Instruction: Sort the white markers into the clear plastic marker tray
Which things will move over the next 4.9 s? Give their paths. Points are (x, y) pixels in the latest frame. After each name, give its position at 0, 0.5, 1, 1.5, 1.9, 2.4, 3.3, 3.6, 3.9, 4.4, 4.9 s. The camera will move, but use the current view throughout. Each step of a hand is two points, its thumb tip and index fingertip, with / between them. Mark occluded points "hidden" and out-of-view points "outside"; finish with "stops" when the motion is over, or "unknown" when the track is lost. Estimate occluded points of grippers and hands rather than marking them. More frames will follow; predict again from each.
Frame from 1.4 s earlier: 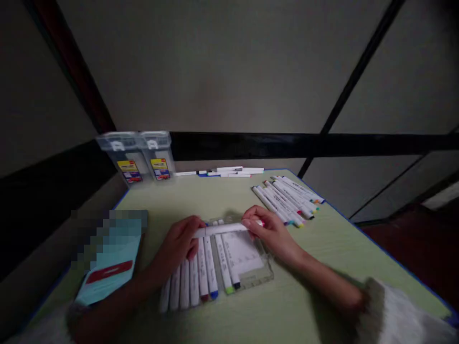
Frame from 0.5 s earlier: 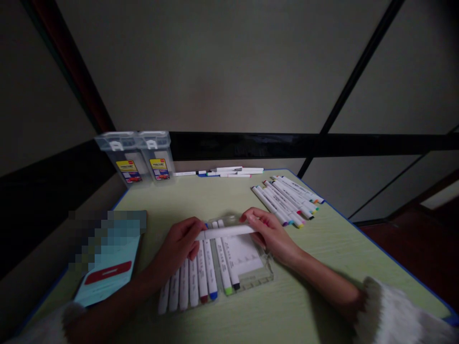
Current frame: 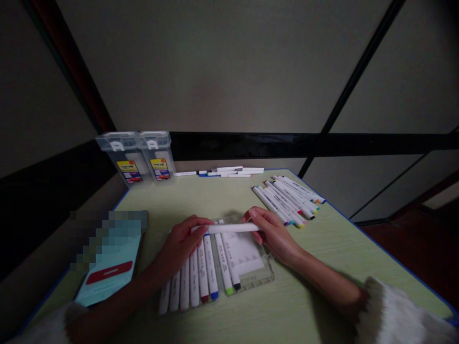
left hand: (207, 227)/(214, 228) (208, 233)/(214, 227) (208, 226)/(213, 231) (208, 226)/(213, 229) (207, 223)/(213, 227) (207, 224)/(208, 237) (209, 229)/(215, 229) (208, 232)/(215, 230) (208, 233)/(215, 228) (207, 226)/(214, 228) (207, 223)/(211, 226)
right hand: (249, 210)/(244, 225) (248, 210)/(245, 225) (248, 212)/(250, 222) (247, 215)/(250, 222) (247, 217)/(249, 222) (246, 223)/(248, 221) (257, 204)/(245, 222) (257, 204)/(245, 221) (253, 208)/(245, 225) (247, 213)/(249, 220) (247, 216)/(247, 219)

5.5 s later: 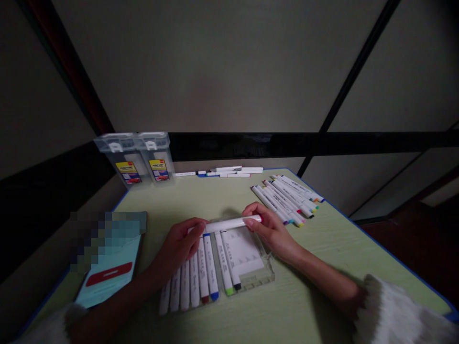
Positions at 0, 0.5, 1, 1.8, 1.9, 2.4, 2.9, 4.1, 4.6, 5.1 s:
left hand: (206, 223)/(210, 231) (205, 222)/(210, 233) (208, 230)/(214, 231) (207, 226)/(215, 229) (207, 226)/(215, 229) (202, 219)/(211, 231) (205, 222)/(212, 235) (210, 233)/(218, 229) (207, 225)/(215, 229) (205, 223)/(213, 230)
right hand: (246, 222)/(245, 219) (248, 213)/(247, 224) (250, 208)/(247, 223) (247, 215)/(247, 221) (248, 215)/(247, 222) (245, 221)/(244, 222) (246, 216)/(245, 222) (249, 210)/(248, 223) (248, 213)/(250, 221) (245, 218)/(246, 223)

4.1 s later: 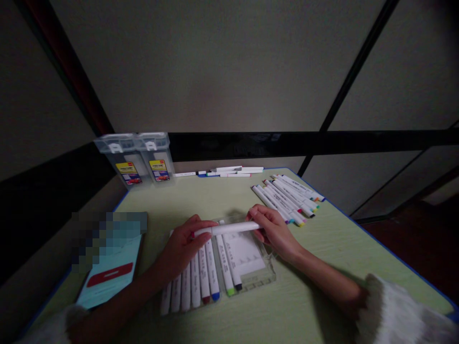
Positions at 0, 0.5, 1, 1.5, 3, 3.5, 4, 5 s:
left hand: (210, 233)/(219, 229) (208, 225)/(215, 229) (205, 224)/(213, 231) (205, 224)/(213, 231) (209, 229)/(216, 230) (211, 236)/(218, 230) (210, 233)/(216, 230) (208, 227)/(216, 231)
right hand: (249, 210)/(248, 223) (248, 213)/(250, 221) (246, 218)/(246, 223) (247, 220)/(247, 220) (249, 212)/(249, 224) (248, 211)/(250, 224) (248, 212)/(249, 224) (246, 215)/(249, 225)

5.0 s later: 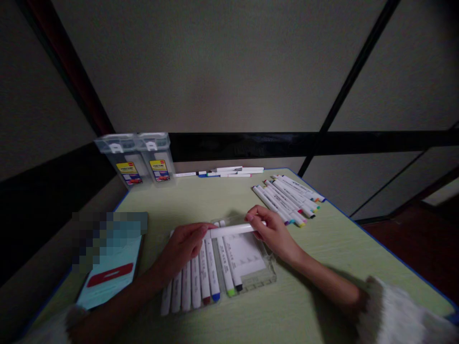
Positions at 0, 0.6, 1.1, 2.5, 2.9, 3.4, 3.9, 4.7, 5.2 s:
left hand: (208, 228)/(217, 231) (209, 227)/(216, 232) (208, 228)/(217, 231) (210, 229)/(215, 234) (210, 232)/(213, 221) (211, 231)/(217, 230) (209, 227)/(216, 232) (206, 223)/(212, 233) (208, 226)/(214, 229)
right hand: (247, 215)/(250, 226) (247, 216)/(250, 225) (246, 216)/(249, 226) (249, 212)/(249, 229) (248, 213)/(250, 229) (247, 214)/(252, 223) (246, 218)/(248, 214) (246, 219)/(250, 226) (247, 214)/(252, 226)

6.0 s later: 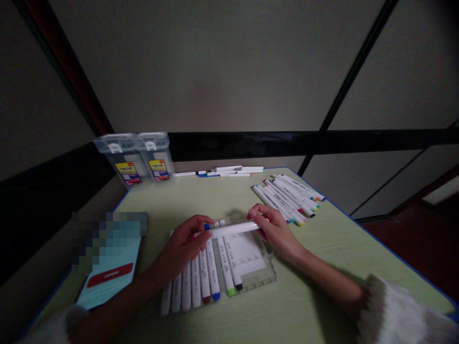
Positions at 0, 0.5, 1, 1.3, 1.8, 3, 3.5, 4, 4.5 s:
left hand: (210, 232)/(214, 227) (212, 237)/(217, 222) (212, 237)/(218, 226) (211, 232)/(218, 225) (204, 221)/(215, 226) (213, 242)/(219, 223) (212, 236)/(221, 227) (213, 236)/(220, 226) (214, 239)/(221, 227)
right hand: (248, 211)/(251, 224) (249, 209)/(251, 222) (249, 212)/(252, 217) (247, 215)/(250, 215) (245, 218)/(249, 217) (246, 213)/(249, 222) (247, 210)/(248, 225) (246, 215)/(248, 221) (246, 220)/(249, 219)

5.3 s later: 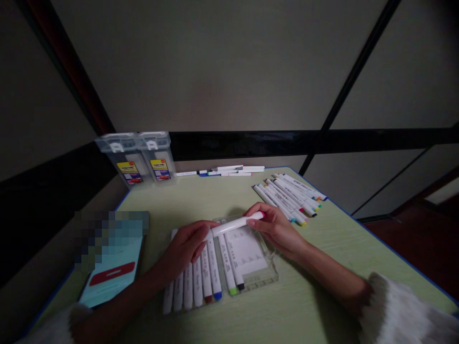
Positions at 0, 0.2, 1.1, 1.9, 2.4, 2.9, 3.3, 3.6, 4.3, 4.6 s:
white marker with pink ends: (229, 226) (231, 226) (234, 223) (234, 225) (236, 227) (234, 222) stops
left hand: (212, 226)/(220, 230) (212, 229)/(219, 229) (213, 234)/(213, 230) (212, 231)/(211, 243) (212, 228)/(205, 253) (207, 225)/(212, 248) (210, 227)/(206, 254) (215, 234)/(222, 235) (213, 237)/(217, 230) (214, 235)/(218, 231)
right hand: (247, 221)/(250, 219) (248, 219)/(251, 219) (251, 209)/(256, 217) (251, 210)/(256, 216) (251, 211)/(256, 215) (255, 211)/(256, 207) (254, 210)/(257, 206) (255, 208)/(257, 207) (256, 204)/(263, 213) (256, 205)/(262, 212)

